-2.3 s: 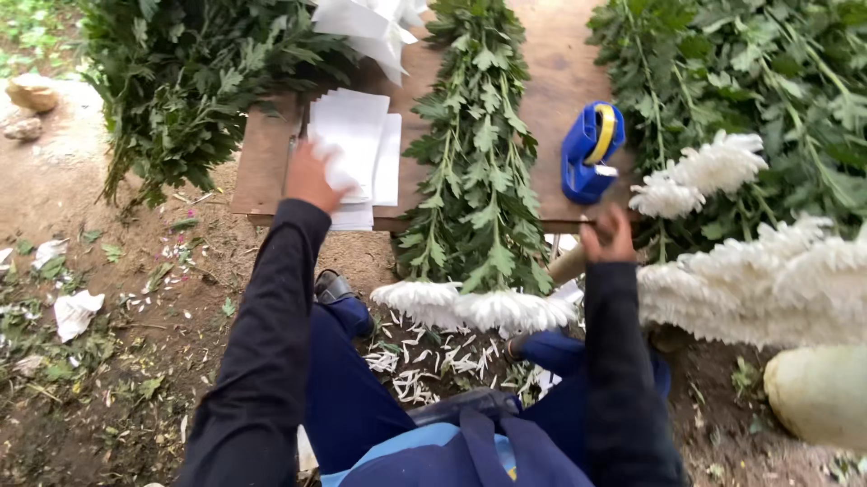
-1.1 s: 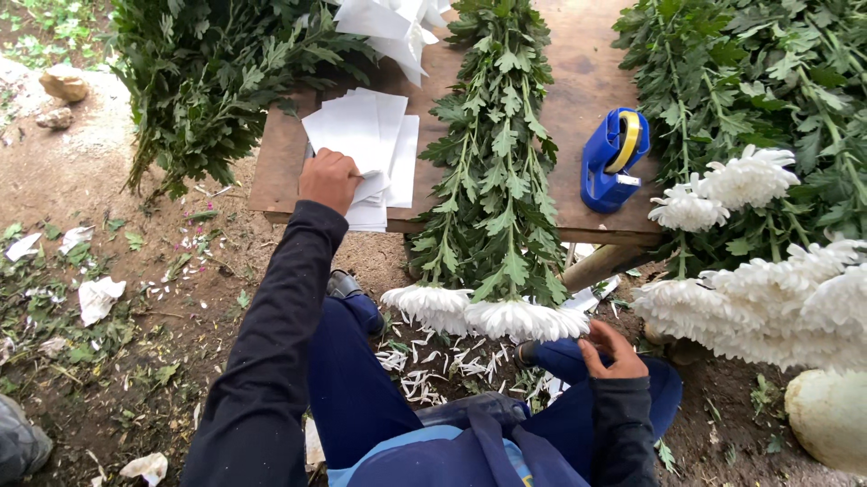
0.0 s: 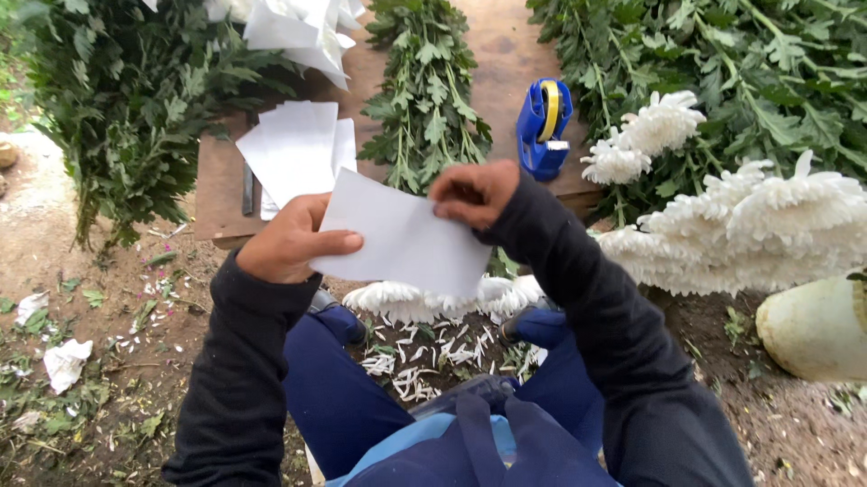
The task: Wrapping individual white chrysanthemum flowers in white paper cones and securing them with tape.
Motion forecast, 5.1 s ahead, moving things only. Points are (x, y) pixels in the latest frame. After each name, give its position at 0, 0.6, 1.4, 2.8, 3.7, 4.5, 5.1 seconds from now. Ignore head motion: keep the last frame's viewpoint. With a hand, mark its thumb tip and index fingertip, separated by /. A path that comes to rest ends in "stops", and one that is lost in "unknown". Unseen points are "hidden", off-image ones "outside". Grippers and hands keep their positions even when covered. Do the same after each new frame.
white paper sheet: (404, 241) (276, 242) (302, 184) (283, 178) (465, 299) (458, 265) (434, 311)
white chrysanthemum with leafy stem: (433, 129) (447, 195) (443, 162) (442, 179) (459, 166) (428, 183) (429, 187)
left hand: (368, 248)/(377, 224) (249, 278)/(240, 241) (424, 194)/(408, 175) (242, 208)/(234, 189) (414, 301)/(429, 278) (386, 277)/(423, 267) (393, 303)/(404, 296)
right hand: (432, 216)/(431, 204) (470, 290)/(452, 274) (539, 195)/(469, 216) (539, 232)/(476, 251) (551, 227)/(482, 243) (497, 245)/(478, 232) (475, 321)/(480, 295)

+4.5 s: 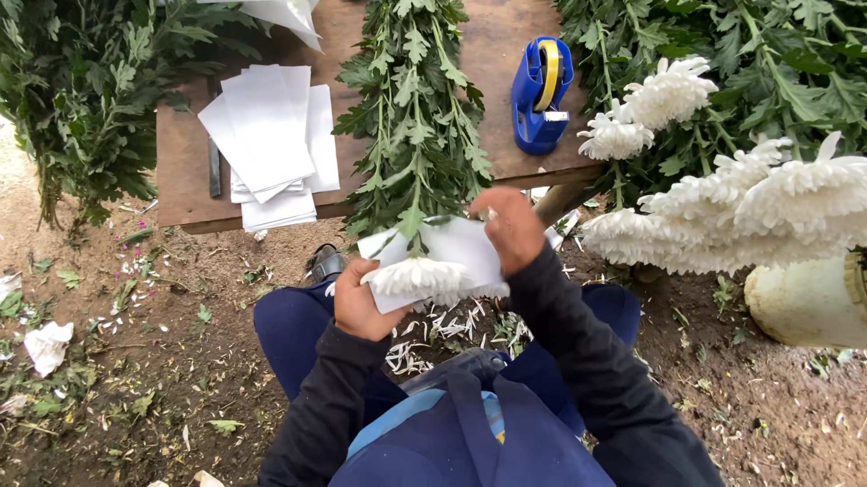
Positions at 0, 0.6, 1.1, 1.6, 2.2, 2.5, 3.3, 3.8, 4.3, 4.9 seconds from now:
white paper sheet: (450, 254) (425, 302) (411, 290) (421, 266) (436, 272) (429, 255) (426, 282) (429, 295) (432, 296) (443, 261)
left hand: (373, 267)/(412, 254) (381, 291)/(393, 282) (359, 256)/(381, 242) (369, 251)/(399, 217) (376, 264)/(408, 222) (385, 243)/(404, 228) (383, 248)/(373, 250) (394, 258)/(393, 254) (390, 265)/(392, 262) (406, 240)/(403, 240)
right hand: (491, 230)/(471, 215) (468, 312)/(474, 285) (477, 270)/(460, 245) (451, 214)/(453, 204) (480, 281)/(486, 253) (474, 243)/(483, 210) (474, 260)/(476, 253) (463, 281)/(457, 279) (471, 280)/(475, 280) (478, 226)/(479, 225)

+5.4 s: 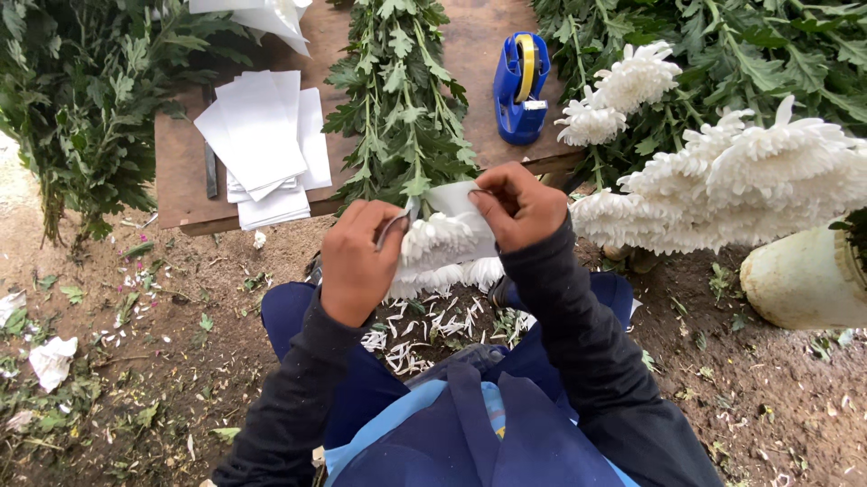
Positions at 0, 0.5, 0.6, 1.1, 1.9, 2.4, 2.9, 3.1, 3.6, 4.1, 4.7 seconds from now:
white paper sheet: (454, 223) (426, 240) (427, 238) (425, 254) (430, 257) (434, 264) (430, 270) (428, 271) (425, 277) (424, 273) (418, 276)
white chrysanthemum with leafy stem: (410, 133) (408, 137) (409, 138) (409, 152) (407, 147) (412, 149) (408, 154) (407, 156) (403, 155) (403, 155) (396, 161)
left hand: (404, 224)/(400, 229) (422, 223)/(418, 212) (424, 232)/(419, 218) (423, 260)/(421, 264) (414, 264)/(422, 263) (418, 268)/(421, 266) (414, 273)/(415, 279) (415, 270)/(414, 276) (408, 273)/(410, 277) (411, 272)/(412, 277) (403, 275)/(409, 276)
right hand: (477, 197)/(477, 190) (442, 215)/(438, 215) (437, 234)/(431, 229) (444, 254)/(439, 249) (528, 81)/(525, 77) (536, 86)/(532, 94) (527, 124)/(527, 132) (535, 117)/(535, 125) (522, 115)/(522, 126) (485, 162)/(481, 153) (416, 257)/(385, 201)

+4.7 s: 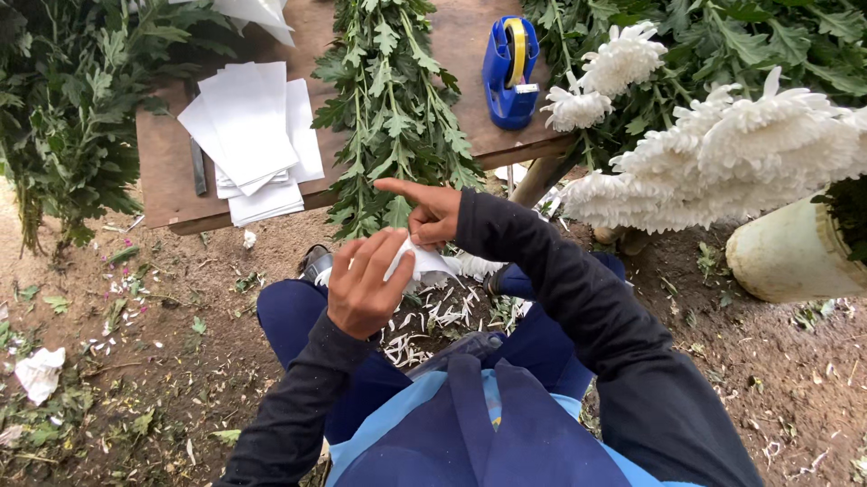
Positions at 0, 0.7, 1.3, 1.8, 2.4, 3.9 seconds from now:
white paper sheet: (421, 260) (404, 252) (401, 263) stops
white paper sheet: hidden (232, 121) (238, 114) (239, 111) (242, 114) (389, 213)
left hand: (407, 259)/(413, 260) (414, 272)/(409, 279) (300, 170)/(282, 151) (286, 166)/(284, 157) (271, 176)/(267, 181) (364, 254)/(365, 175)
right hand: (415, 243)/(381, 189) (451, 246)/(440, 187) (481, 247)/(476, 211) (477, 256)/(471, 220) (479, 254)/(473, 221) (411, 210)/(415, 198)

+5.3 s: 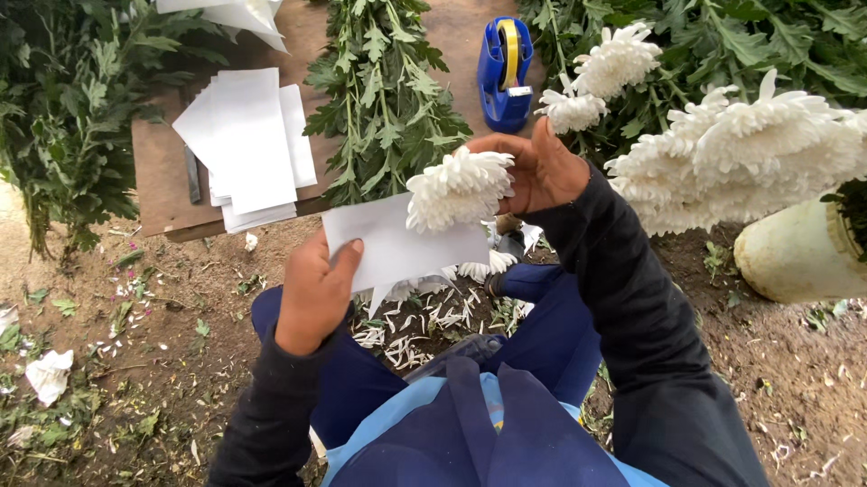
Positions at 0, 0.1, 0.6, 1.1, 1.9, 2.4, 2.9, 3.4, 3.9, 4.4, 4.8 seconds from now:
white paper sheet: (400, 245) (410, 250) (398, 247) (391, 245) (416, 260) (422, 248) (430, 262) (428, 247) (426, 242) (394, 226) (415, 226)
white chrysanthemum with leafy stem: (420, 122) (422, 117) (408, 126) (396, 145) (400, 145) (401, 130) (420, 141) (443, 157) (440, 137) (415, 134) (398, 140)
left hand: (357, 243)/(363, 242) (371, 250)/(369, 251) (390, 244)/(395, 230) (350, 254)/(390, 219) (350, 228)/(365, 244) (392, 214)/(390, 206) (426, 239)/(421, 233) (406, 243)/(397, 235) (402, 231)/(422, 237) (388, 222)/(403, 210) (362, 254)/(394, 217)
right hand: (551, 125)/(467, 156) (553, 122)/(472, 153) (479, 187)/(429, 193) (445, 270)/(403, 240) (454, 240)/(459, 216) (446, 214)/(454, 164) (436, 244)/(418, 257) (498, 229)/(497, 224) (509, 216)/(479, 216) (463, 226)/(437, 214) (476, 216)/(475, 175)

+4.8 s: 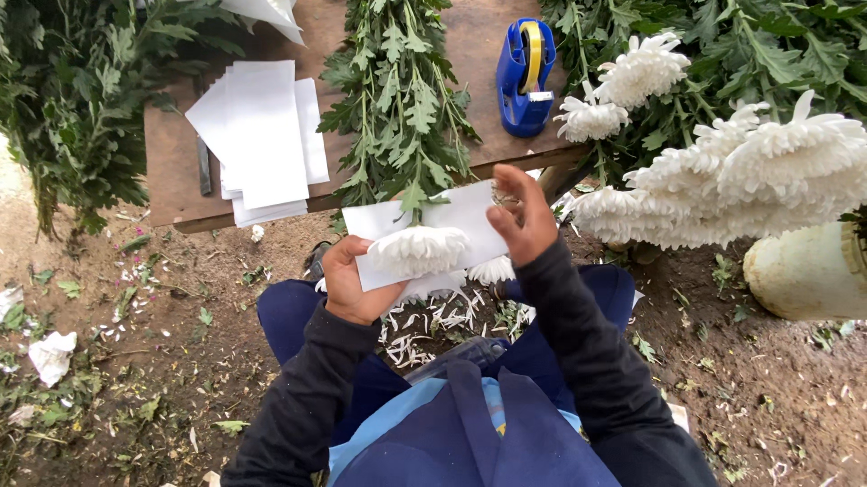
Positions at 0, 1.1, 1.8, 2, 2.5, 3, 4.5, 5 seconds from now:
white paper sheet: (427, 230) (433, 232) (435, 245) (430, 244) (441, 254) stops
left hand: (372, 256)/(406, 219) (395, 218)/(389, 221) (433, 245)/(430, 245) (435, 253)/(430, 252) (419, 253)/(429, 255) (418, 256)/(431, 260) (432, 259)/(431, 270) (420, 255)/(423, 262)
right hand: (490, 223)/(490, 181) (492, 223)/(483, 210) (446, 256)/(446, 265) (448, 270)/(434, 270) (547, 56)/(539, 49) (544, 75)/(536, 90) (436, 244)/(403, 180) (455, 256)/(452, 176)

